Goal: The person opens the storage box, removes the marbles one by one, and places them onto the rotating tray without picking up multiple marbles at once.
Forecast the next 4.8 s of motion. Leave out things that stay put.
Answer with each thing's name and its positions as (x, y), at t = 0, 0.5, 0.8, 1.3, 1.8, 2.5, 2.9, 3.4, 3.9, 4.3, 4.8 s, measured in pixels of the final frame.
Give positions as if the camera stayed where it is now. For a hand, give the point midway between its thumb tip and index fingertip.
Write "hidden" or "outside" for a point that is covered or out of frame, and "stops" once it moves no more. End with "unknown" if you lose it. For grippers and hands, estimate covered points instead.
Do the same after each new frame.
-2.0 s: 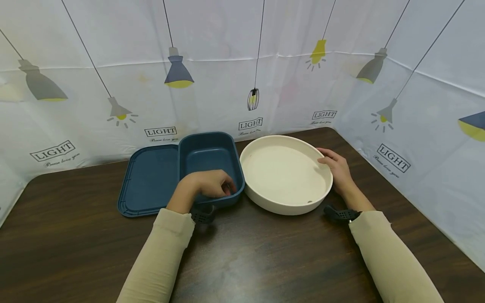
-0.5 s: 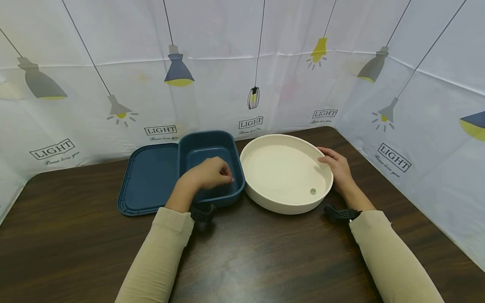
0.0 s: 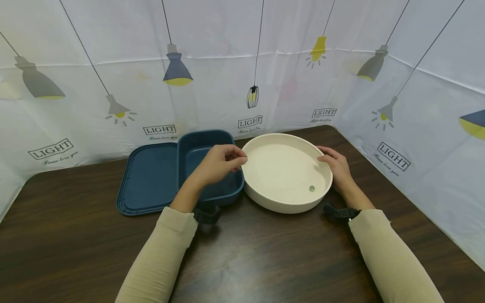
yellow glass marble: (245, 159) (251, 162) stops
left hand: (252, 160) (259, 163) stops

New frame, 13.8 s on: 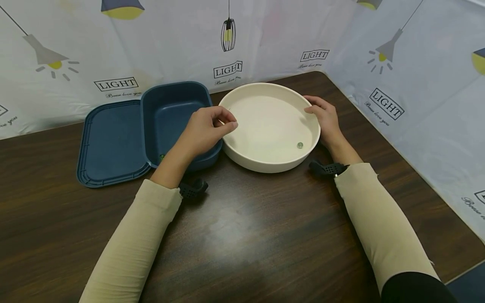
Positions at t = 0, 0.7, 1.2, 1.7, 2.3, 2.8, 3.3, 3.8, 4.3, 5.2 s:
left hand: (242, 125) (241, 124) (242, 125) (242, 125) (243, 125) (243, 128) (243, 129) (242, 134) stops

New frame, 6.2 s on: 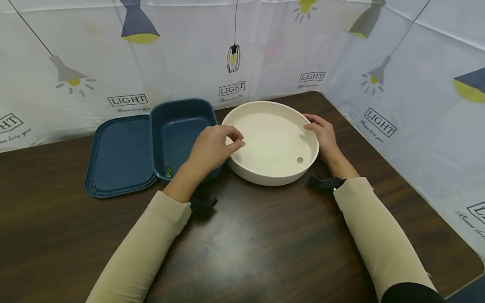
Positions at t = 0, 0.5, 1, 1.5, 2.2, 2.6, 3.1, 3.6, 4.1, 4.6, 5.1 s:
yellow glass marble: (242, 141) (249, 145) (248, 146) (248, 146) (297, 164) stops
left hand: (248, 143) (255, 144) (255, 145) (255, 146) (253, 143) (229, 134) (209, 159) (204, 172) (205, 173) (206, 173) (201, 161)

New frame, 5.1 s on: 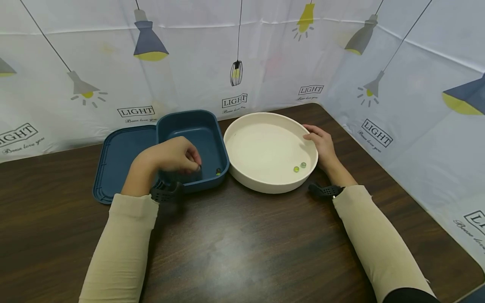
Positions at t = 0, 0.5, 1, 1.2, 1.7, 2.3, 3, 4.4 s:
reddish-brown glass marble: (199, 167) (213, 147) (233, 143) (237, 148) (239, 155) (239, 154) (304, 169) (304, 169)
left hand: (205, 168) (222, 149) (241, 145) (244, 149) (247, 155) (247, 155) (243, 146) (226, 171)

